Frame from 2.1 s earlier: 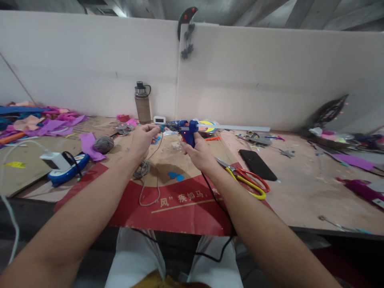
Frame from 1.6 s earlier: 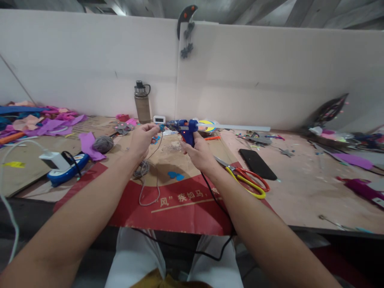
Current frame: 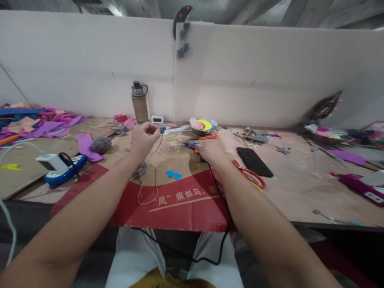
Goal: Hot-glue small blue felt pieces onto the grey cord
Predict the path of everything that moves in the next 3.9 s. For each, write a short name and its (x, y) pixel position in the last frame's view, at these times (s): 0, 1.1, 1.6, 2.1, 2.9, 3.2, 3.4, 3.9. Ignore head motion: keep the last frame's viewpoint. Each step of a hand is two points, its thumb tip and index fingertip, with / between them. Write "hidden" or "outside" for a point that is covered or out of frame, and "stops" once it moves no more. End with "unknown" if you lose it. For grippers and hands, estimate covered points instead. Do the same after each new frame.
small blue felt piece: (163, 130) (172, 138) (174, 140) (176, 141) (174, 145) (174, 146) (172, 144) (175, 146)
left hand: (159, 131)/(158, 132) (170, 137)/(168, 139) (172, 139)/(171, 141) (174, 139)/(175, 141) (173, 138)/(174, 144) (174, 145)/(175, 146) (172, 143)/(172, 145) (176, 143)/(175, 146)

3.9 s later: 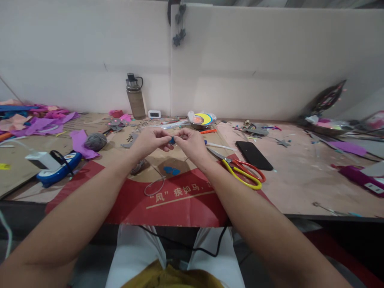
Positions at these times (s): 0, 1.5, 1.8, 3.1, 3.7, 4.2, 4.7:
blue hot glue gun: (205, 142) (205, 142) (205, 142) (200, 131) (178, 101) (177, 124) (175, 125)
small blue felt piece: (172, 141) (158, 126) (133, 115) (152, 121) (154, 126) stops
left hand: (173, 138)/(172, 140) (157, 125)/(156, 126) (131, 113)/(130, 114) (149, 120)/(148, 121) (153, 125)/(151, 128) stops
right hand: (175, 137)/(174, 139) (169, 140)/(169, 144) (167, 136)/(166, 140) (196, 140)/(194, 140) (173, 118)/(172, 116) (172, 135)/(171, 128) (172, 137)/(171, 127)

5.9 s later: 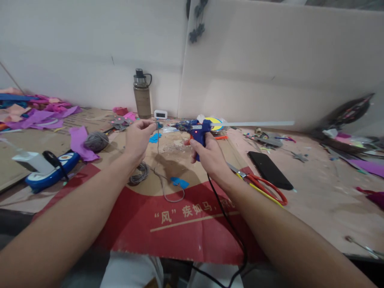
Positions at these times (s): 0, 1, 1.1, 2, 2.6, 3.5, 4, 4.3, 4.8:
blue hot glue gun: (199, 130) (210, 151) stops
small blue felt piece: (159, 126) (175, 135) (176, 136) (179, 138) (178, 138) (180, 140) (180, 143) (177, 138) (181, 142)
left hand: (157, 125)/(156, 126) (172, 135)/(172, 135) (175, 136)/(174, 132) (181, 137)/(179, 136) (179, 136)/(176, 137) (181, 137)/(180, 140) (182, 141)/(181, 142) (177, 137)/(174, 139) (181, 140)/(180, 140)
right hand: (191, 139)/(192, 137) (177, 139)/(182, 136) (179, 139)/(182, 138) (181, 136)/(181, 142) (181, 138)/(182, 143) (183, 138)/(183, 138) (182, 141)/(182, 143) (180, 141)/(181, 137) (185, 141)/(184, 142)

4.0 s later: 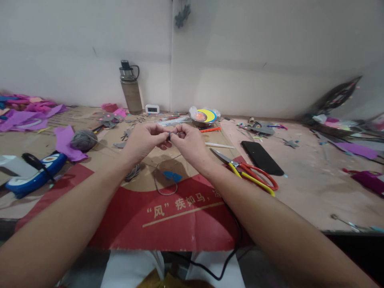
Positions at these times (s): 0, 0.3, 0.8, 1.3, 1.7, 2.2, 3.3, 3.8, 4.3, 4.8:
blue hot glue gun: (200, 143) (200, 143) (200, 143) (200, 143) (200, 143) (200, 143) (200, 143) (200, 143) (190, 143) (191, 125)
small blue felt piece: (169, 137) (166, 132) (171, 136) (168, 134) (140, 113) (105, 103) (128, 106) (143, 114) (149, 119) (132, 114)
coiled grey cord: (133, 171) (132, 171) (132, 171) (131, 170) (128, 170) (127, 170) (160, 168) (159, 172) stops
left hand: (171, 135)/(170, 136) (167, 131)/(163, 133) (170, 133)/(170, 134) (169, 133)/(167, 136) (138, 111)/(138, 115) (105, 105)/(105, 104) (128, 105)/(127, 108) (142, 112)/(141, 116) (146, 117)/(145, 120) (133, 114)/(130, 118)
right hand: (171, 135)/(172, 137) (169, 135)/(171, 130) (175, 134)/(174, 136) (171, 136)/(173, 132) (168, 136)/(171, 141) (188, 113)/(181, 120) (153, 178)/(165, 187) (162, 158)/(161, 148) (190, 148)/(194, 149) (190, 137)/(188, 137)

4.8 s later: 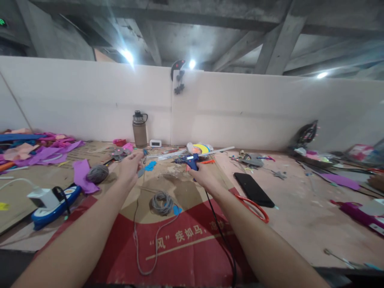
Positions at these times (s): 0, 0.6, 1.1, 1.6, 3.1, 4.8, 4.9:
blue hot glue gun: (191, 161) (193, 151) (187, 156) hidden (182, 161) (186, 161) (189, 160)
small blue felt piece: (145, 152) (159, 155) (163, 164) (161, 160) (162, 158) (159, 157) (157, 157)
left hand: (145, 152)/(143, 155) (160, 154)/(158, 158) (163, 163)/(161, 167) (161, 159)/(159, 163) (162, 158)/(160, 161) (160, 158)/(157, 161) (158, 157)/(156, 160)
right hand: (190, 171)/(189, 170) (186, 162)/(186, 156) (182, 166)/(181, 160) unknown

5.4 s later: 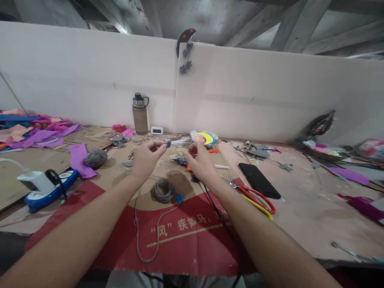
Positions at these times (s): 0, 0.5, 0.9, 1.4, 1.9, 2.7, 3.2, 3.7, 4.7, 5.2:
small blue felt piece: (169, 143) (170, 148) (172, 150) (173, 151) (174, 154) (175, 158) (176, 161) (174, 157) (176, 159) (160, 147)
left hand: (167, 146)/(166, 147) (168, 147)/(168, 149) (172, 148)/(170, 151) (174, 150)/(170, 152) (175, 152)/(173, 155) (175, 158)/(175, 160) (175, 162)/(177, 161) (172, 158)/(173, 159) (175, 160)/(175, 160) (160, 146)/(157, 146)
right hand: (183, 152)/(188, 152) (175, 152)/(176, 150) (176, 149)/(178, 152) (177, 150)/(178, 152) (178, 150)/(177, 152) (177, 157)/(177, 159) (178, 160)/(177, 161) (176, 159)/(176, 155) (180, 154)/(181, 157) (203, 142)/(197, 151)

